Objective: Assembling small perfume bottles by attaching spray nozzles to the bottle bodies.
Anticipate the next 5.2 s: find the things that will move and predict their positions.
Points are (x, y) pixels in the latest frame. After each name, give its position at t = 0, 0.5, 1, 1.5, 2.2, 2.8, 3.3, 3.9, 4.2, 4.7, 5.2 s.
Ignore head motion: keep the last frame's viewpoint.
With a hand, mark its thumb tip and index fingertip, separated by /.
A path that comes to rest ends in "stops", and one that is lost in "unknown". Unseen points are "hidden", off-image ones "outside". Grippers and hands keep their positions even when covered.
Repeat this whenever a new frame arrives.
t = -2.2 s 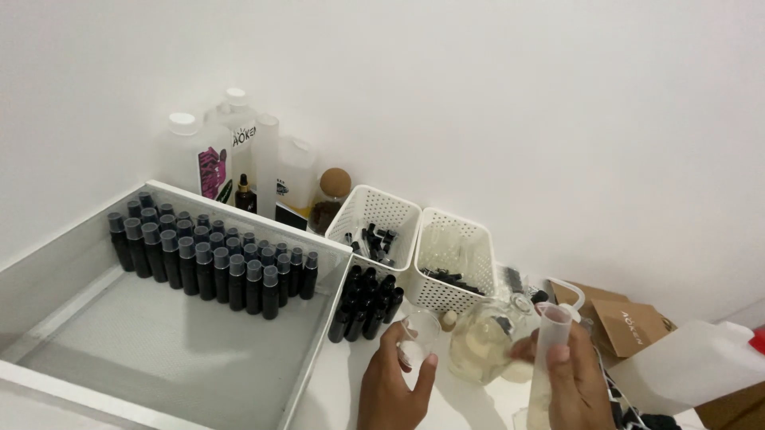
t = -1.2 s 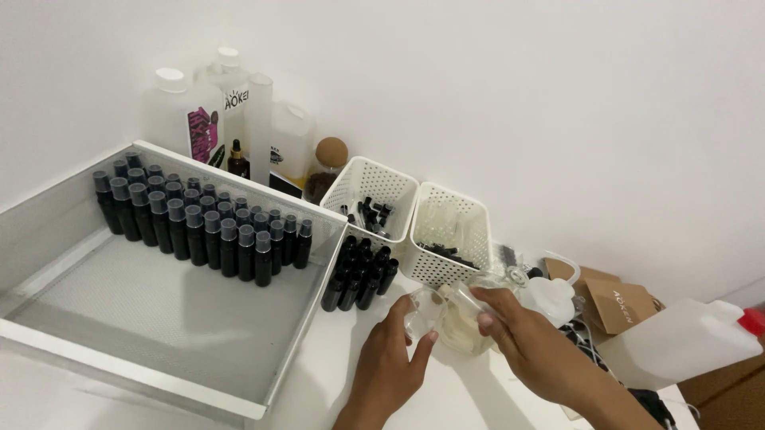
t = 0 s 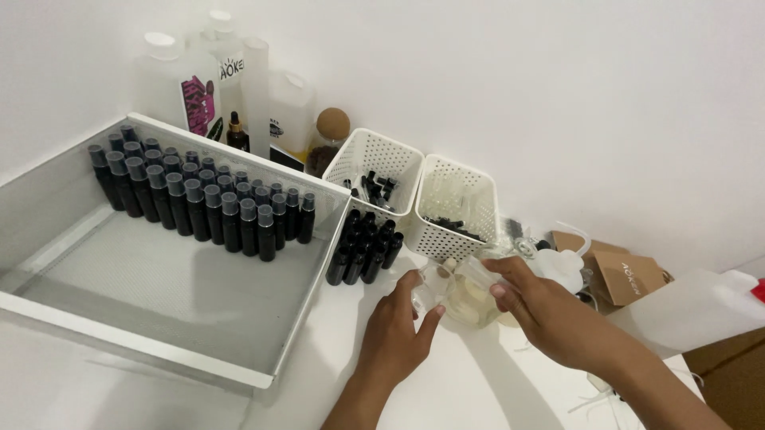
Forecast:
translucent plastic measuring cylinder: (489, 279) (492, 275) (497, 269) (501, 265) (500, 265) (501, 262) (500, 266) (481, 289) (463, 301) (454, 291) (461, 263)
small clear glass beaker: (429, 290) (428, 290) (427, 295) (428, 298) (428, 302) (427, 302) (426, 302) (428, 304) (425, 304) (414, 297) (394, 287)
left hand: (439, 312)/(420, 277) (438, 312)/(421, 280) (436, 317)/(417, 284) (433, 319)/(413, 290) (435, 324)/(414, 294) (433, 324)/(413, 295) (434, 324)/(414, 293) (435, 324)/(417, 294) (431, 320)/(420, 287) (424, 312)/(407, 277) (411, 306)/(378, 270)
right hand: (496, 287)/(484, 268) (501, 282)/(488, 263) (507, 277)/(493, 257) (512, 274)/(498, 254) (514, 273)/(500, 255) (514, 271)/(501, 254) (514, 277)/(500, 259) (482, 294)/(472, 280) (468, 305)/(463, 299) (456, 304)/(457, 286) (455, 254)/(462, 250)

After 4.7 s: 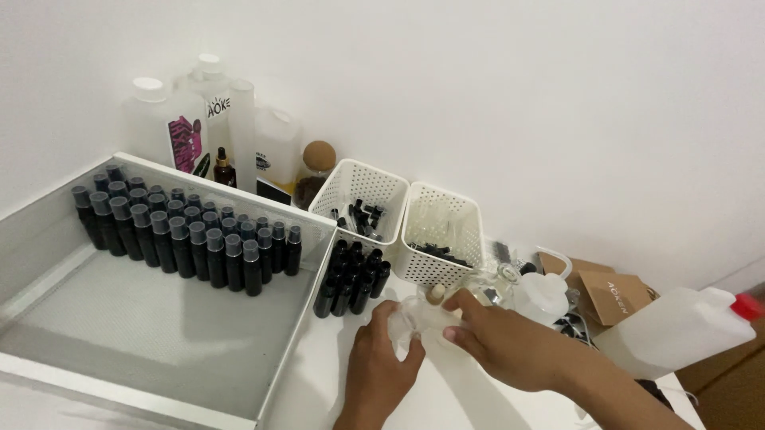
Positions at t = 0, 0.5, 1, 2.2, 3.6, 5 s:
translucent plastic measuring cylinder: (442, 321) (448, 291) (443, 268) (456, 273) stops
small clear glass beaker: (404, 327) (383, 318) (394, 319) (498, 369) (486, 380) (502, 300)
small black perfume bottle: hidden hidden hidden hidden (406, 347) (413, 311)
left hand: (415, 343)/(396, 307) (401, 338)/(367, 301) (409, 340)/(376, 302) (416, 328)/(416, 298) (407, 363)/(409, 333) (411, 325)/(413, 296)
right hand: (445, 335)/(446, 315) (441, 283)/(449, 278) (443, 257)/(458, 237) (486, 381)/(500, 341) (477, 403)/(488, 359) (500, 320)/(503, 279)

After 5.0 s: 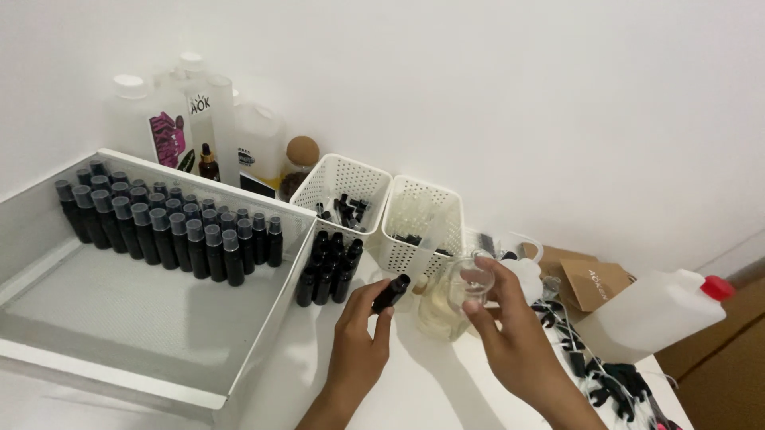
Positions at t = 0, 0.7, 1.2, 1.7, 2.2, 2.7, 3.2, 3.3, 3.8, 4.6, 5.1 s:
small clear glass beaker: (473, 282) (444, 276) (439, 275) (434, 271) (430, 270) stops
right hand: (471, 301)/(476, 262) (447, 294)/(448, 253) (450, 296)/(441, 252) (448, 295)/(434, 249) (446, 291)/(429, 247) (445, 291)/(425, 247) (449, 291)/(425, 249) (448, 290)/(424, 249) (449, 290)/(419, 250) (451, 289)/(412, 252) (475, 296)/(405, 259)

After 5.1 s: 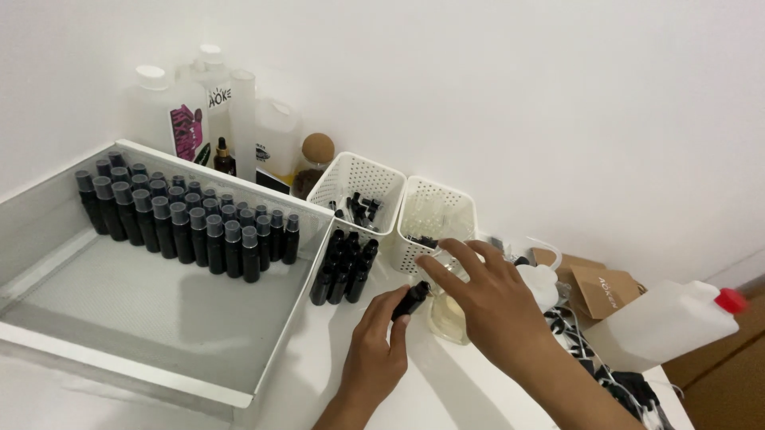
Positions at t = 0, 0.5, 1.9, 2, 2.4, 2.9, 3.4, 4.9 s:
small clear glass beaker: (446, 271) (521, 254) (510, 407) (510, 407) (510, 407) (510, 407) (510, 407) hidden
small black perfume bottle: (410, 302) (411, 300) (404, 294) (403, 295) (408, 300) (410, 300) (405, 306) (384, 302)
black spray nozzle with dip tube: hidden hidden hidden hidden (547, 340) (505, 316) (437, 286) (407, 273)
left hand: (402, 316)/(406, 286) (406, 318)/(407, 286) (406, 312)/(399, 283) (404, 313)/(400, 285) (404, 315)/(406, 287) (401, 314)/(405, 286) (394, 320)/(404, 291) (395, 290)/(402, 279)
right hand: (493, 300)/(425, 262) (507, 284)/(529, 233) unknown

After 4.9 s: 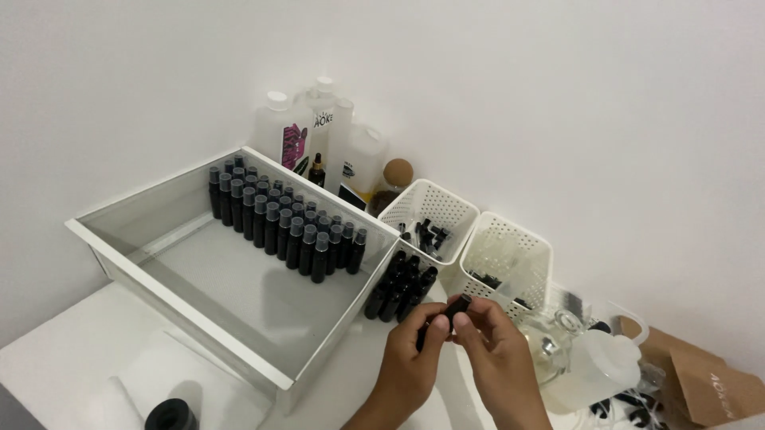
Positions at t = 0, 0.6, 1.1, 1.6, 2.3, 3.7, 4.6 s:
small black perfume bottle: (430, 331) (519, 325) (559, 338) (583, 330) (629, 319) (576, 289) (509, 288)
black spray nozzle with dip tube: (459, 307) (545, 293) (597, 300) (629, 308) (685, 315) (586, 237) (501, 237)
left hand: (443, 321)/(453, 312) (525, 302)/(535, 314) (574, 316)/(576, 340) (591, 331)/(596, 332) (647, 330)/(624, 310) (433, 210)/(440, 209) (535, 193)/(556, 249)
right hand: (459, 317)/(457, 306) (549, 307)/(530, 303) (603, 321)/(574, 294) (632, 322)/(588, 303) (678, 321)/(645, 294) (585, 317)/(582, 283) (515, 314)/(529, 289)

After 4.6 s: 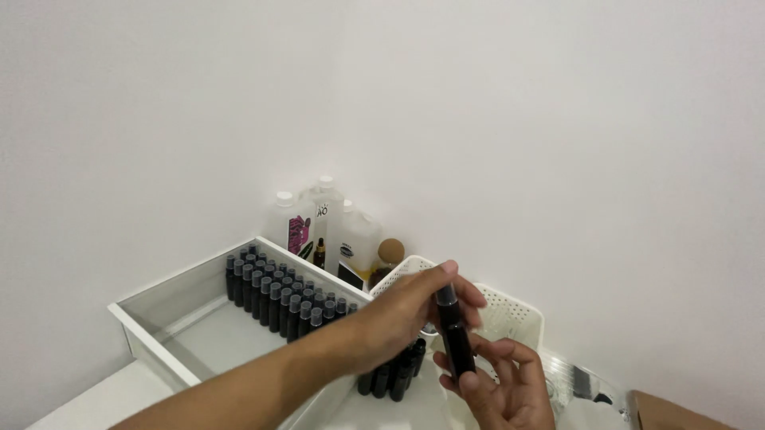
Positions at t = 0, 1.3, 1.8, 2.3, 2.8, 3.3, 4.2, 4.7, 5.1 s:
small black perfume bottle: (457, 346) (351, 318) hidden hidden hidden hidden hidden hidden hidden
small clear spray cap: (445, 293) (356, 309) hidden hidden hidden hidden hidden hidden hidden
glass bottle of pale yellow perfume: (507, 424) (507, 424) (507, 424) (507, 424) (507, 424) (507, 424) (497, 429) outside outside
left hand: (453, 262)/(481, 307) (362, 318)/(354, 318) (336, 340)/(353, 317) (338, 328)/(352, 312) (350, 319)/(361, 308) outside/(456, 407) outside/(444, 422) outside outside/(445, 429)
right hand: (471, 374)/(489, 350) (623, 396)/(587, 392) (613, 385)/(596, 393) (645, 423)/(610, 383) (675, 414)/(648, 380) (693, 405)/(671, 389) outside/(546, 415) outside outside/(630, 419)

